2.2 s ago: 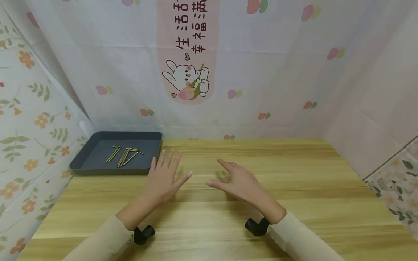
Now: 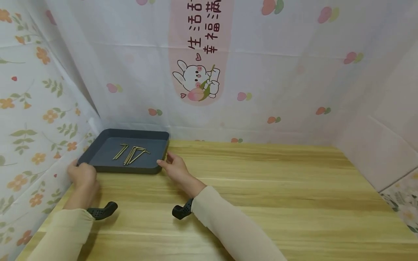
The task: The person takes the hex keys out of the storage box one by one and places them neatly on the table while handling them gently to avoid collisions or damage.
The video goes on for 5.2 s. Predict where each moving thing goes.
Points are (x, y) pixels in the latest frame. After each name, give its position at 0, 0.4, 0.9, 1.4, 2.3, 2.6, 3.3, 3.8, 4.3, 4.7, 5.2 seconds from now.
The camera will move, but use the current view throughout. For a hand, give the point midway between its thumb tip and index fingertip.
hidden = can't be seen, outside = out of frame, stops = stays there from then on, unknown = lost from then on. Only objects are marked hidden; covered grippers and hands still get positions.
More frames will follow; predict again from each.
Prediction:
dark blue-gray storage tray: (127, 152) (127, 152) (129, 152) (136, 153) (152, 156) (158, 156) (184, 157) (201, 158) (219, 158) (222, 159) (223, 163)
left hand: (77, 162) (77, 162) (80, 160) (89, 160) (112, 159) (118, 160) (146, 159) (165, 159) (183, 159) (186, 159) (186, 164)
right hand: (164, 155) (165, 152) (168, 153) (174, 155) (193, 159) (198, 160) (223, 163) (242, 163) (259, 162) (262, 163) (264, 167)

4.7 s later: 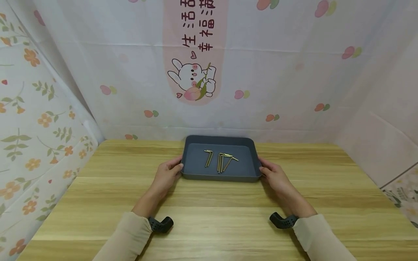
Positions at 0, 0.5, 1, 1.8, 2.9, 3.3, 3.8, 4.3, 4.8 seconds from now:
dark blue-gray storage tray: (221, 159) (222, 163) (225, 173) (226, 180) stops
gold hex key: (229, 163) (229, 163) (229, 163) (229, 163) (229, 163) (234, 178) (232, 177) (234, 175) (236, 173)
left hand: (184, 160) (184, 165) (185, 177) (183, 177) (188, 162) stops
right hand: (262, 162) (264, 165) (268, 176) (271, 180) (240, 180) (241, 180) (236, 178) (235, 177) (242, 176)

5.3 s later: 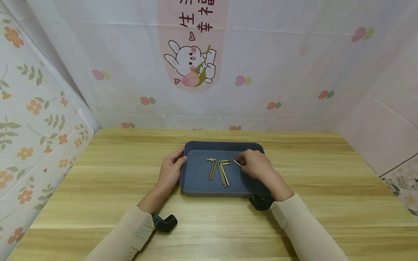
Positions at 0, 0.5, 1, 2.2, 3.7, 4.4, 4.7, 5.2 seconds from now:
dark blue-gray storage tray: (226, 169) (227, 169) (226, 169) (221, 168) (216, 166) stops
gold hex key: (238, 164) (238, 164) (239, 163) (255, 154) (269, 159) (268, 164) stops
left hand: (187, 151) (187, 151) (187, 151) (183, 150) (178, 148) stops
right hand: (243, 164) (242, 166) (242, 166) (254, 152) (268, 154) (266, 159) stops

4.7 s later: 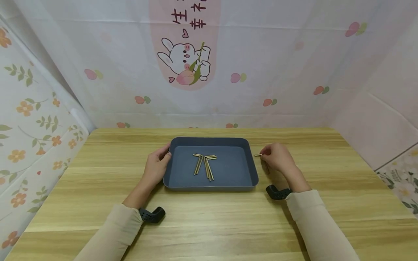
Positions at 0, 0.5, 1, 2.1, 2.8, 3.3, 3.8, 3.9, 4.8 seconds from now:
gold hex key: (210, 168) (210, 168) (210, 168) (210, 168) (210, 168) (210, 169) (212, 166) (213, 166) (219, 159)
right hand: (264, 156) (264, 157) (263, 155) (234, 151) (216, 162) (211, 165) (215, 164) (216, 164) (221, 157)

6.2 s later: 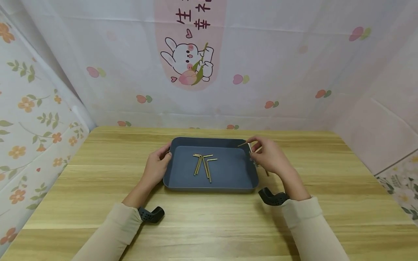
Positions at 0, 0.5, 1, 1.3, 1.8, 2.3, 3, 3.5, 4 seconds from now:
gold hex key: (251, 151) (266, 149) (270, 152) (269, 155) (267, 158) (268, 163) stops
right hand: (252, 149) (265, 145) (270, 148) (269, 151) (268, 153) (267, 156) stops

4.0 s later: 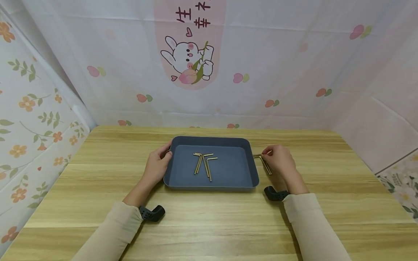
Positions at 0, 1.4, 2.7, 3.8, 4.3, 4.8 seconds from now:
gold hex key: (209, 169) (209, 169) (209, 169) (214, 164) (214, 164) (217, 155)
right hand: (265, 156) (230, 152) (212, 163) (214, 162) (215, 163) (217, 152)

